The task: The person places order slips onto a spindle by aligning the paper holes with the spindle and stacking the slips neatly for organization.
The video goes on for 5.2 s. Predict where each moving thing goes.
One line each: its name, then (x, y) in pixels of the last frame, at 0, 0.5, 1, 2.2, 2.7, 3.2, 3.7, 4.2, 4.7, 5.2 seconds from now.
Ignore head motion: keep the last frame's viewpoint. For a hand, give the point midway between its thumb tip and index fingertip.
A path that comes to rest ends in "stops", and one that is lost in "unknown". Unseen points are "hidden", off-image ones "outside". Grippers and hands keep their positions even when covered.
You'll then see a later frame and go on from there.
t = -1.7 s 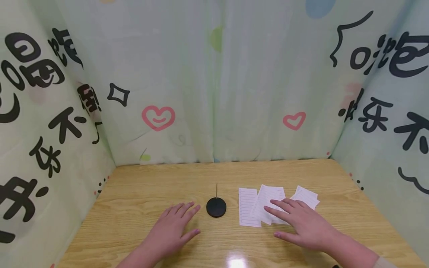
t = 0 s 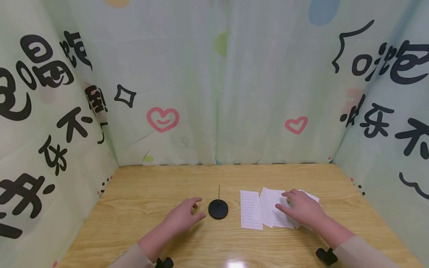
white lined order slip: (269, 206) (269, 206) (269, 206) (270, 207) (270, 206) (269, 207) (269, 208) (267, 206) (260, 203) (252, 202)
left hand: (211, 205) (215, 206) (220, 205) (221, 206) (221, 206) (221, 207) (220, 206) (220, 207) (220, 207) (219, 203)
right hand: (283, 200) (281, 198) (278, 200) (275, 201) (275, 197) (275, 195) (278, 191) (276, 188) (270, 185) (261, 186)

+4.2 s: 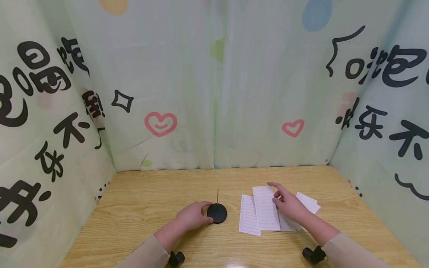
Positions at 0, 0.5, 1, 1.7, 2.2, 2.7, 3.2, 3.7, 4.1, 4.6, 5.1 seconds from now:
white lined order slip: (266, 208) (259, 206) (250, 205) (236, 208) (230, 206) (230, 208) (228, 208) (226, 208) (226, 208) (225, 209) (226, 213)
left hand: (219, 210) (219, 211) (217, 206) (217, 189) (222, 184) (224, 184) (224, 187) (224, 188) (222, 186) (221, 186) (221, 190)
right hand: (274, 190) (269, 187) (259, 188) (246, 188) (241, 187) (241, 188) (239, 189) (238, 188) (238, 188) (237, 189) (236, 192)

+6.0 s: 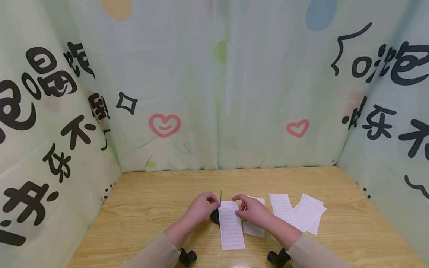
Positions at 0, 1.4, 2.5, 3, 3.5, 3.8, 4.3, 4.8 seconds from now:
white lined order slip: (231, 225) (234, 238) stops
white lined order slip: (254, 226) (254, 226) (254, 226) (255, 217) (255, 216) (256, 216) stops
left hand: (225, 202) (223, 208) (223, 211) stops
right hand: (239, 204) (247, 209) (264, 206) (264, 206) (263, 207) (263, 208) (265, 201) (264, 196)

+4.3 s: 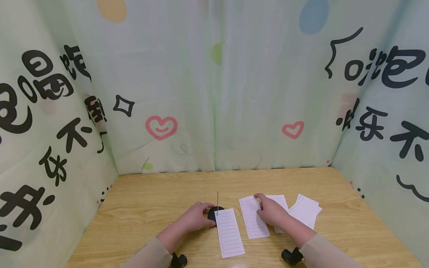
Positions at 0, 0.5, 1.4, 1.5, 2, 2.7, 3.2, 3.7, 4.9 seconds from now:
white lined order slip: (254, 217) (253, 214) (250, 210) (249, 209) (243, 209) (233, 209) (229, 210) (229, 210) (229, 215)
right hand: (261, 201) (260, 197) (260, 191) (260, 191) (254, 191) (244, 191) (241, 192) (241, 192) (240, 196)

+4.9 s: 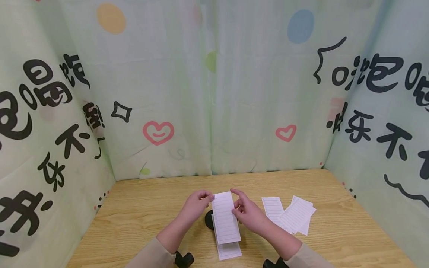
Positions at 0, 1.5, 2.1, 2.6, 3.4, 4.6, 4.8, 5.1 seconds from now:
white lined order slip: (226, 217) (226, 233) stops
left hand: (220, 196) (218, 211) (218, 215) (217, 212) (218, 215) stops
right hand: (236, 198) (235, 215) (235, 215) (236, 215) (266, 207) (313, 207) stops

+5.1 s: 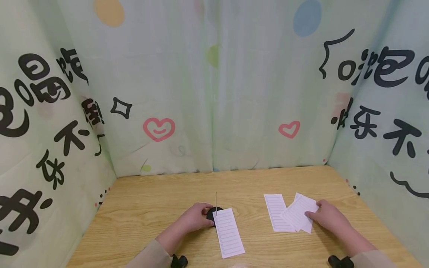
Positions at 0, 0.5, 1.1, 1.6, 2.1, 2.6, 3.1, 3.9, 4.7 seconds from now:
white lined order slip: (299, 212) (300, 215) (306, 212) (303, 207) (289, 201) (266, 202) (246, 205) (234, 213) (230, 214)
left hand: (220, 213) (220, 214) (219, 213) (220, 213) (220, 214) (220, 214) (220, 213) (219, 197) (225, 190)
right hand: (315, 207) (315, 204) (319, 200) (316, 192) (300, 184) (277, 183) (256, 186) (241, 190) (234, 190)

